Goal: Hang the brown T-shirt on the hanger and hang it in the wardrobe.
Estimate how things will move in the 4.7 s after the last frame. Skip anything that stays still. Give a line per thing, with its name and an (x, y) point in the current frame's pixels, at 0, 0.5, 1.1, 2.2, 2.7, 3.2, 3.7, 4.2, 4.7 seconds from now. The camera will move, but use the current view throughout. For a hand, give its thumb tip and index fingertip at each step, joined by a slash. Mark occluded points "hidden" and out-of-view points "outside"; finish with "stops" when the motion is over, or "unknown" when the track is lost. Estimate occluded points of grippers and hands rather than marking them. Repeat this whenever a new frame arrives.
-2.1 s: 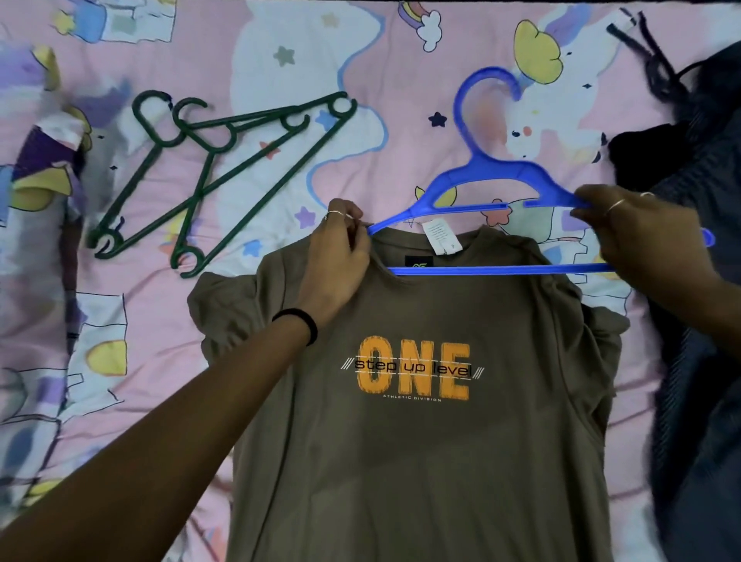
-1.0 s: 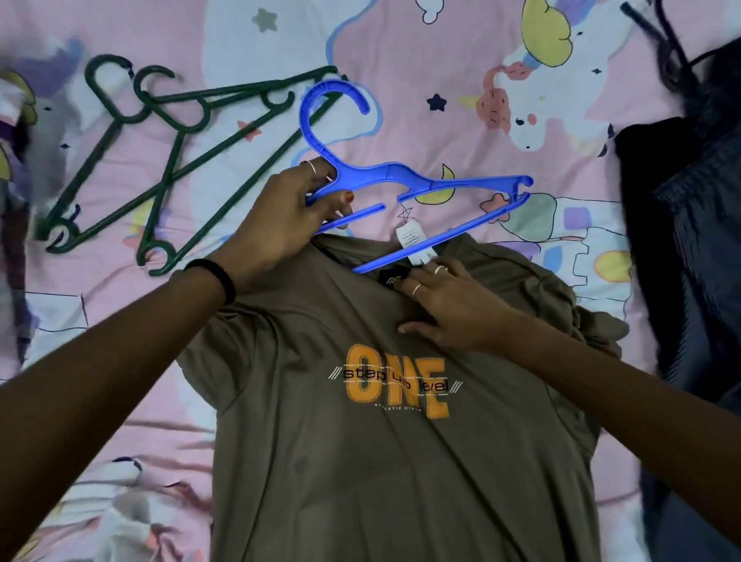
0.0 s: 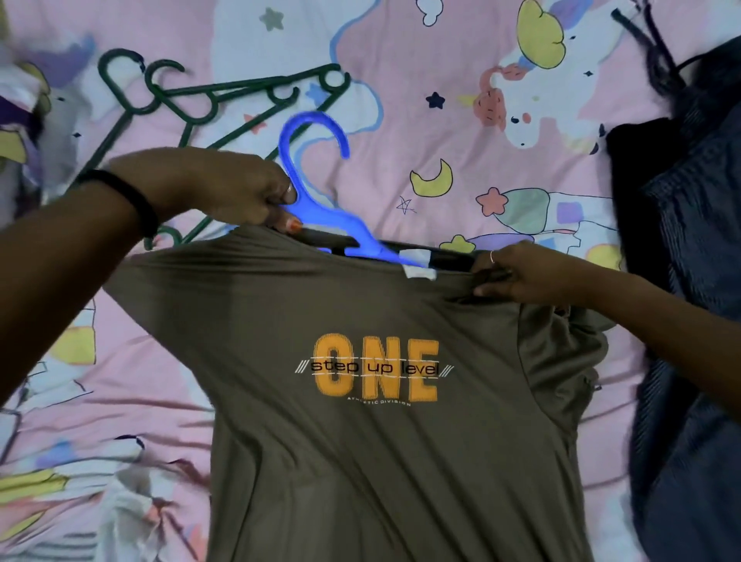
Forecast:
brown T-shirt: (388, 406) (397, 403) outside hidden hidden hidden hidden hidden hidden
blue plastic hanger: (330, 220) (379, 208) outside hidden hidden hidden hidden hidden hidden
left hand: (297, 224)/(263, 225) (350, 210)/(346, 202) unknown

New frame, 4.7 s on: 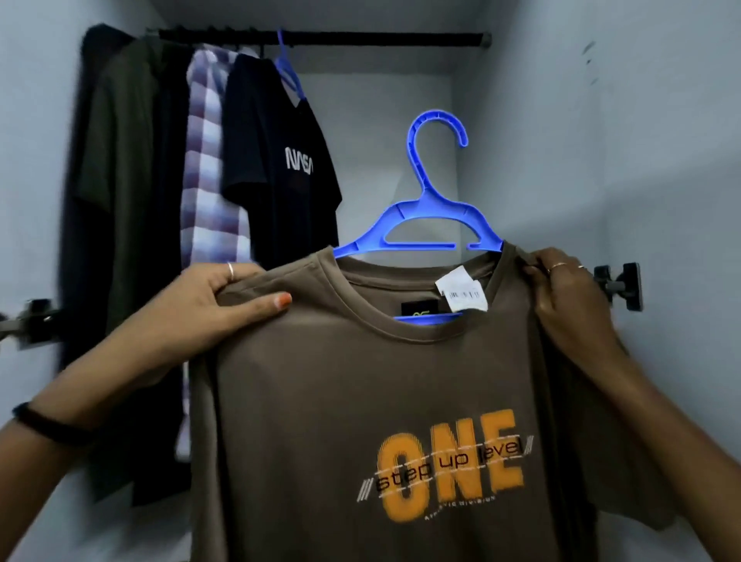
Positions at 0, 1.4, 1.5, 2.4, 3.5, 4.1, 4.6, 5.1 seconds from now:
brown T-shirt: (417, 469) (315, 222) (314, 220) (309, 230) (313, 235) hidden hidden hidden
blue plastic hanger: (431, 209) (308, 104) (308, 101) (323, 121) (319, 123) hidden hidden hidden
left hand: (301, 300)/(296, 299) (258, 66)/(259, 48) (261, 62)/(260, 45) (299, 86)/(293, 60) (417, 208)/(411, 177) outside unknown
right hand: (531, 268)/(529, 268) (371, 193)/(374, 194) (372, 192)/(375, 194) (371, 220)/(377, 223) (466, 221)/(464, 179) outside unknown

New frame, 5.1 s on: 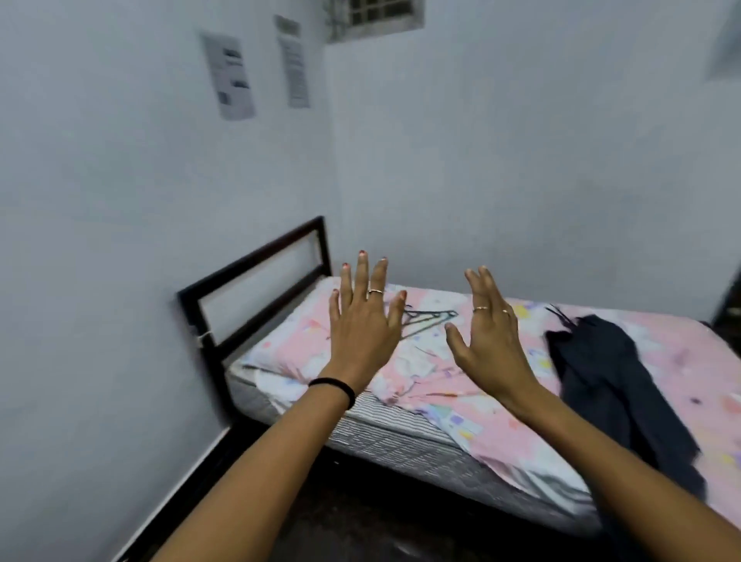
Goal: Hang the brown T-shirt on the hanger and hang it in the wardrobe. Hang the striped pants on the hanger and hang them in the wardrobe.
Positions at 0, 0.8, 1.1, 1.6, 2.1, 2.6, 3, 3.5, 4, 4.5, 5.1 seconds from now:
dark striped pants: (623, 400) (623, 400) (623, 400) (623, 400) (623, 400) (613, 379) (618, 357) (614, 307) (576, 247) (539, 242) (492, 213)
left hand: (403, 294)/(385, 258) (519, 349)/(518, 326) (549, 335)/(534, 322) (568, 328)/(556, 327) (552, 334)/(536, 343) (546, 344)/(540, 333) (544, 310)/(557, 299) (581, 241)/(590, 247) (551, 247)/(535, 218) (469, 189)/(467, 194) (436, 134)/(434, 139)
right hand: (450, 323)/(468, 270) (546, 365)/(558, 335) (584, 361)/(590, 338) (580, 350)/(582, 337) (571, 348)/(559, 331) (573, 333)/(563, 326) (594, 281)/(580, 271) (623, 186)/(613, 181) (577, 118)/(567, 114) (614, 115)/(604, 108) (571, 154)/(592, 169)

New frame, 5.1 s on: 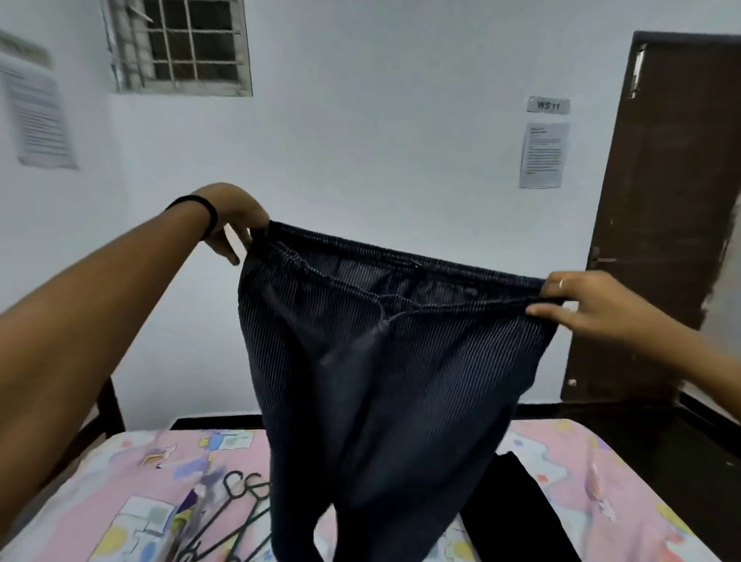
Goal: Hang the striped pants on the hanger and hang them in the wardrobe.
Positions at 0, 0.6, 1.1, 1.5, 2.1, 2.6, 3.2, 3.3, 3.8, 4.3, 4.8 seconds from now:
dark striped pants: (382, 394) (434, 427) (426, 418) (422, 340) (415, 339) (403, 327) (396, 330) (399, 328) (451, 328) (468, 330) (424, 375)
left hand: (258, 239)/(255, 249) (299, 329)/(363, 297) (341, 335)/(320, 334) (273, 156)/(288, 111) (338, 114)/(331, 122) (436, 31)/(417, 100) (410, 49)/(394, 21) (405, 59)/(355, 13) (419, 414)/(407, 391) (399, 394)/(383, 403) (350, 360)/(350, 347)
right hand: (525, 302)/(540, 316) (539, 256)/(549, 255) (542, 253)/(552, 252) (623, 114)/(643, 109) (512, 116)/(532, 104) (431, 75)/(419, 63) (405, 122)/(408, 95) (410, 95)/(416, 72) (455, 20)/(454, 6) (609, 111)/(623, 92) (603, 273)/(639, 276)

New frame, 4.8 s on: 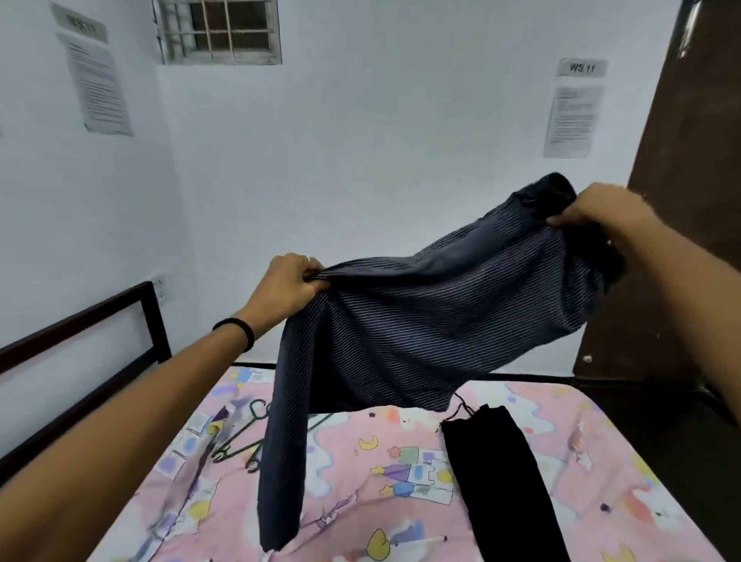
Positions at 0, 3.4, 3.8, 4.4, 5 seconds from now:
dark striped pants: (417, 324) (323, 469) (330, 416) (342, 318) (363, 357)
green plastic hanger: (257, 454) (292, 417) (298, 378) (340, 282) (372, 264)
left hand: (327, 281)/(329, 273) (269, 437)/(267, 444) (275, 391)/(274, 396) (305, 324)/(304, 335) (329, 275)/(328, 271)
right hand: (545, 224)/(576, 227) (353, 455)/(339, 448) unknown

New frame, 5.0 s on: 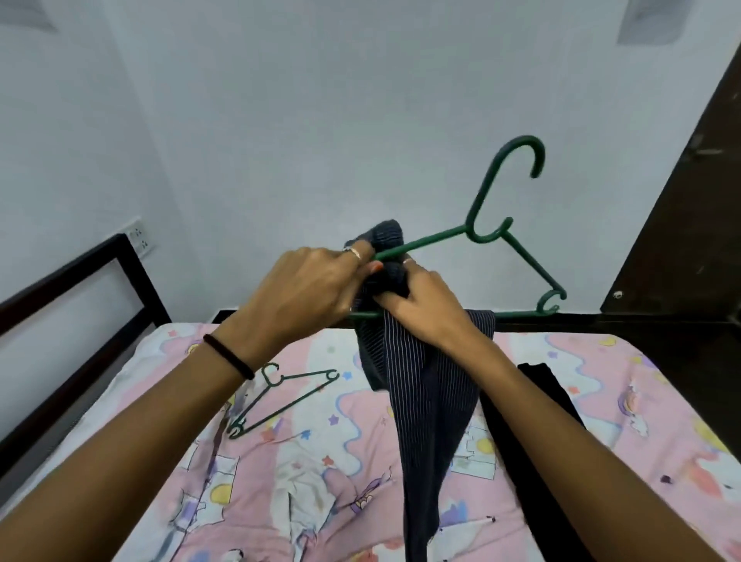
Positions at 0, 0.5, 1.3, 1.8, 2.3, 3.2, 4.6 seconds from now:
dark striped pants: (428, 382) (420, 349) (441, 376) (396, 348) (384, 363) (473, 391) (434, 334)
green plastic hanger: (475, 261) (455, 158) (412, 211) (432, 105) (441, 104) (466, 137) (512, 97)
left hand: (375, 265)/(368, 251) (355, 167)/(336, 172) (378, 204)/(362, 200) (330, 130)/(308, 134) (319, 129)/(296, 134) (324, 139)/(290, 141) (380, 133)/(377, 151)
right hand: (371, 291)/(381, 266) (416, 285)/(416, 216) (444, 139)/(426, 154) (399, 377)/(385, 336) (466, 207)/(446, 220) (572, 184)/(573, 192) (571, 167)/(561, 187)

